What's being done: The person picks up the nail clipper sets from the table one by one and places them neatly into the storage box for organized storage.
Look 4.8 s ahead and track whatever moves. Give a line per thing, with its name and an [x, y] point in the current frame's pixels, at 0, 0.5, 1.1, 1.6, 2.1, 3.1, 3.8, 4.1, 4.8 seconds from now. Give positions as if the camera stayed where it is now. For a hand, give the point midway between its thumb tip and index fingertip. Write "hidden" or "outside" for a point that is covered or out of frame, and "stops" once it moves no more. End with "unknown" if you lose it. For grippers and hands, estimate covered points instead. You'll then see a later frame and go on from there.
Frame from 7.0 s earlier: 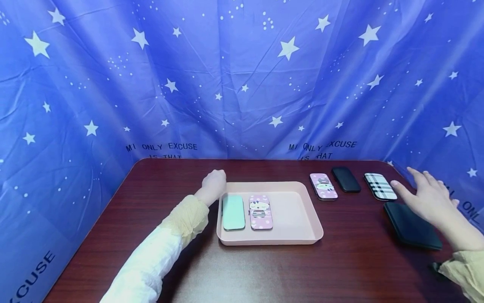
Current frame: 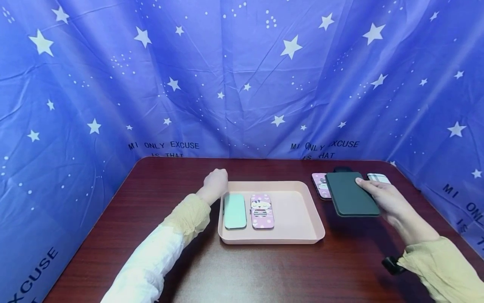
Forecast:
large dark green nail clipper case: [352, 194] [337, 197] [324, 199] [313, 202] [303, 205] [293, 209] stops
right hand: [365, 184] [347, 185] [334, 187] [324, 189] [314, 191] [304, 196] [298, 193] [295, 194] [298, 200]

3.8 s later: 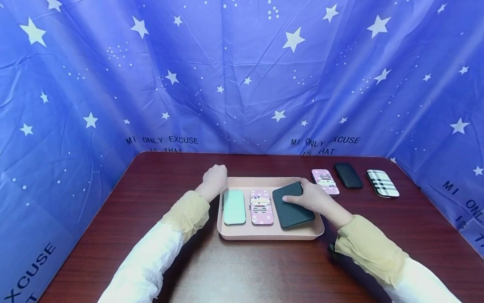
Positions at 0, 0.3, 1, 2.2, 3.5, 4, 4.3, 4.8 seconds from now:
right hand: [298, 189] [295, 191] [298, 196] [298, 203] [309, 159] [322, 146] [322, 147] [322, 151]

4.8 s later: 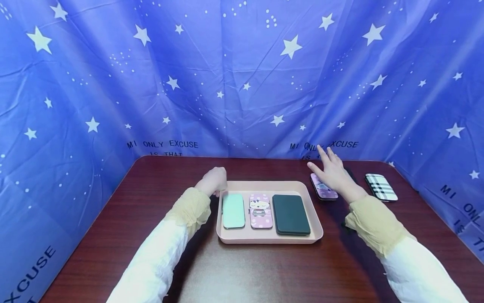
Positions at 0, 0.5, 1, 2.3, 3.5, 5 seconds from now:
right hand: [320, 154] [319, 159] [319, 167] [330, 184] [332, 180] [331, 177]

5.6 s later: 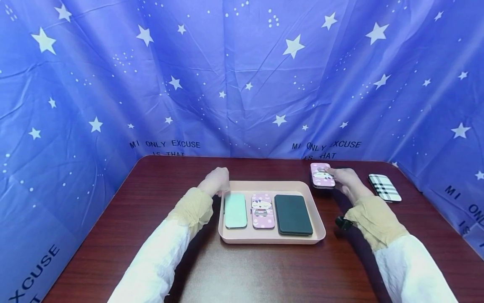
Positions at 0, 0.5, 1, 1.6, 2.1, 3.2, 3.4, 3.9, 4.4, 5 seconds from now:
pink cartoon nail clipper case: [322, 175] [319, 166] [310, 161] [297, 163] [283, 169] [253, 186] [251, 189] [244, 198] [239, 203] [235, 206]
right hand: [332, 170] [329, 160] [319, 154] [306, 154] [292, 159] [262, 176] [260, 179] [253, 189] [250, 195] [245, 198]

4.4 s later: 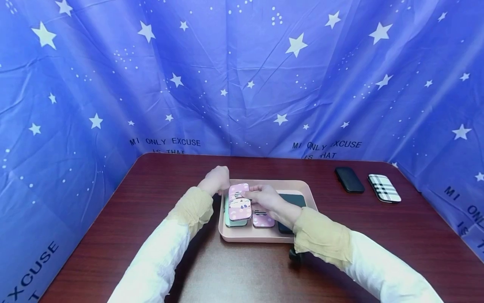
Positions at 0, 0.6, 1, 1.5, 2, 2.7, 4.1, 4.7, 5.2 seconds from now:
right hand: [251, 194] [246, 197] [245, 198] [246, 199] [246, 199] [249, 201] [253, 192] [272, 174] [292, 158]

